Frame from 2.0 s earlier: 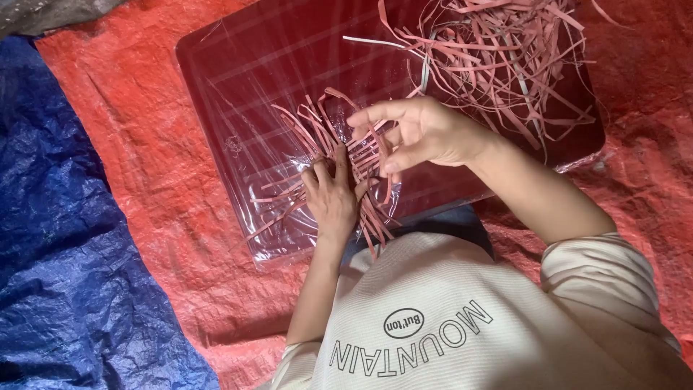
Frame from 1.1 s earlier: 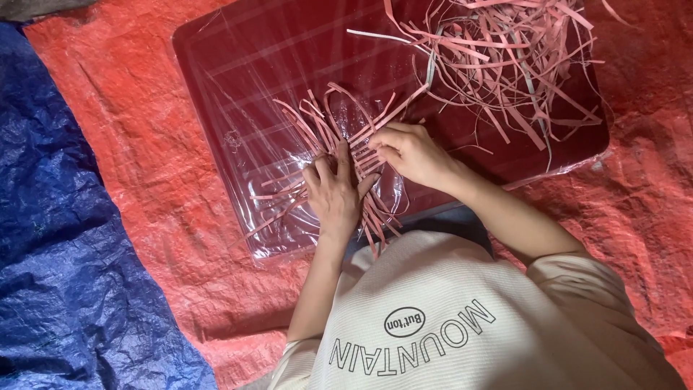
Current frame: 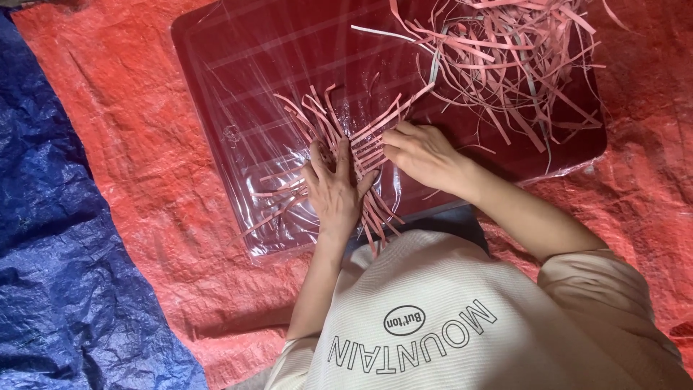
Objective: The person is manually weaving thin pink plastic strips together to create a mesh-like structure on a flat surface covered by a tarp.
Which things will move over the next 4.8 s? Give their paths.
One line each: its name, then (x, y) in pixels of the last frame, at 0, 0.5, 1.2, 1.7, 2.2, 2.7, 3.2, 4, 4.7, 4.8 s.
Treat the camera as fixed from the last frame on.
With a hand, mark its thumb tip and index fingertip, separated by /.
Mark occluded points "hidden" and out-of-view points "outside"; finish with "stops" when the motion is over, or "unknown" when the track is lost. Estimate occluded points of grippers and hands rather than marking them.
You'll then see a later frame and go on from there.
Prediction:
thin pink plastic strip: hidden hidden hidden hidden (367, 119) (364, 119) (362, 119) (360, 119) (366, 104) (362, 107)
right hand: (389, 153)/(393, 157) (387, 152)/(394, 156) (383, 143)/(388, 144) (385, 147)/(389, 149) (385, 149)/(386, 149) (382, 148)/(386, 148) (392, 143)/(387, 139) (382, 140)/(383, 137) (388, 124)/(390, 126) (381, 124)/(382, 127)

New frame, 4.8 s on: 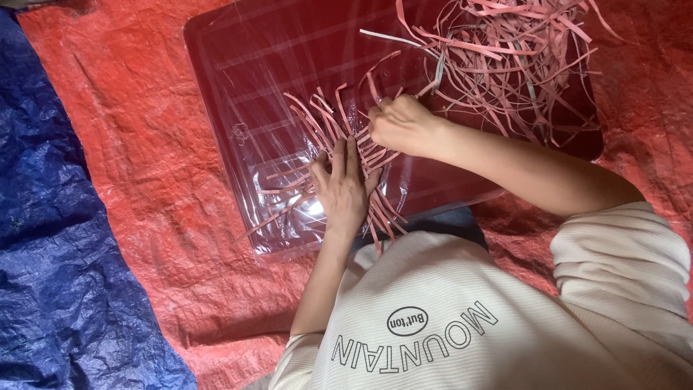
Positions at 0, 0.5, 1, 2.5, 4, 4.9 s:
thin pink plastic strip: (370, 108) (357, 111) (342, 114) (364, 103) (353, 110) (354, 132)
left hand: (377, 167)/(350, 140) (385, 172)/(354, 147) (367, 160)/(351, 144) (366, 155)/(359, 145) stops
right hand: (388, 125)/(389, 128) (348, 141)/(353, 147) (339, 146)/(343, 153) (378, 138)/(378, 147) (353, 123)/(343, 86) (356, 129)/(374, 134)

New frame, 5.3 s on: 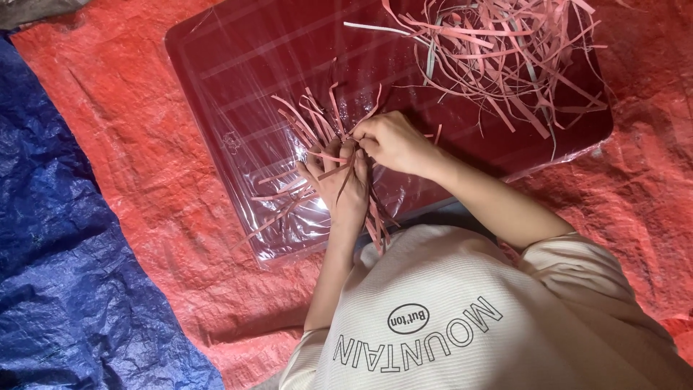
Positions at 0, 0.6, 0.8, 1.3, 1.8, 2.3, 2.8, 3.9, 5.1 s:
left hand: (360, 152)/(353, 145) (366, 153)/(350, 144) (361, 155)/(351, 141) (354, 154)/(348, 132) (357, 164)/(350, 130) (344, 166)/(336, 127) (348, 174)/(339, 129) (390, 342)/(399, 286) (334, 164)/(331, 147)
right hand: (360, 142)/(354, 143) (358, 141)/(351, 142) (370, 152)/(362, 149) (379, 168)/(383, 146) (379, 181)/(380, 181) (373, 167)/(366, 164) (373, 176)/(369, 169) (367, 177)/(358, 165) (365, 174)/(351, 146)

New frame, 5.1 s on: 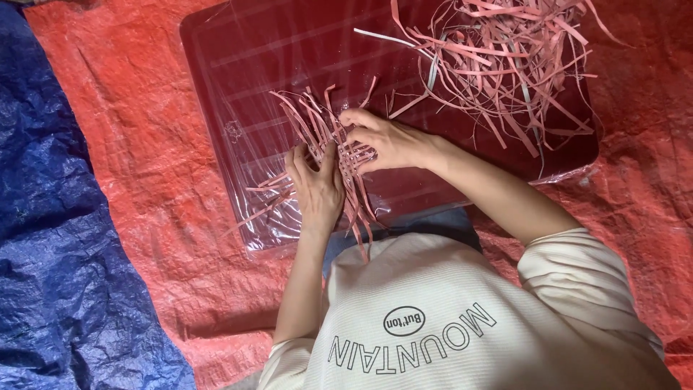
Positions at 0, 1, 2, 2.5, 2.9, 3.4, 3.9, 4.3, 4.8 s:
left hand: (331, 160)/(330, 143) (331, 161)/(317, 143) (334, 163)/(327, 150) (336, 163)/(327, 150) (339, 164)/(328, 148) (342, 164)/(340, 157) (346, 161)/(345, 152) (314, 163)/(319, 147) (297, 197)/(331, 152)
right hand: (360, 172)/(350, 144) (354, 176)/(347, 147) (354, 176)/(333, 143) (359, 177)/(351, 155) (358, 174)/(347, 153) (355, 175)/(353, 153) (355, 176)/(353, 153) (367, 172)/(365, 152) (422, 99)/(424, 89)

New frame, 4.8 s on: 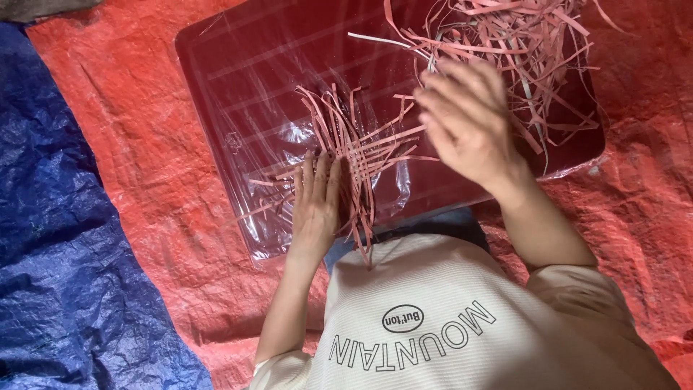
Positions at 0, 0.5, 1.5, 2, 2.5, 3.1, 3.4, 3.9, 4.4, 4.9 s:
thin pink plastic strip: hidden hidden hidden (544, 2) (614, 0) (317, 131) (342, 104) stops
left hand: (302, 206)/(334, 160) (317, 189)/(322, 167) (320, 189)/(319, 172) (312, 192)/(312, 175) (305, 192)/(308, 173) (322, 145)/(325, 141) (343, 154)/(339, 147) (370, 187)/(357, 160) (370, 183)/(357, 160) (369, 182)/(348, 147)
right hand: (423, 104)/(424, 93) (483, 98)/(488, 89) (460, 105)/(464, 94) (544, 11)/(546, 9) outside (348, 138)/(328, 133) (362, 119)/(344, 110) (355, 116)/(346, 99) (355, 131)/(350, 123) (355, 127)/(343, 126)

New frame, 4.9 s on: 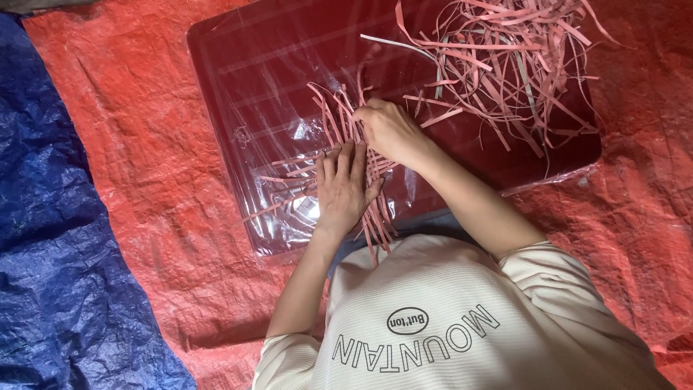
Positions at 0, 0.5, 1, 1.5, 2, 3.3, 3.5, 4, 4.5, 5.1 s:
thin pink plastic strip: (363, 101) (365, 90) (382, 79) (372, 78) (363, 90) (366, 70) (365, 72) (369, 75) (383, 100) (369, 86)
right hand: (369, 125)/(357, 123) (363, 120)/(363, 119) (360, 113)/(364, 104) (361, 112)/(361, 106) (355, 127)/(352, 123) (349, 107)/(344, 85) (347, 106)/(342, 85) (354, 102)/(350, 102) (369, 152)/(368, 147) (345, 113)/(351, 125)

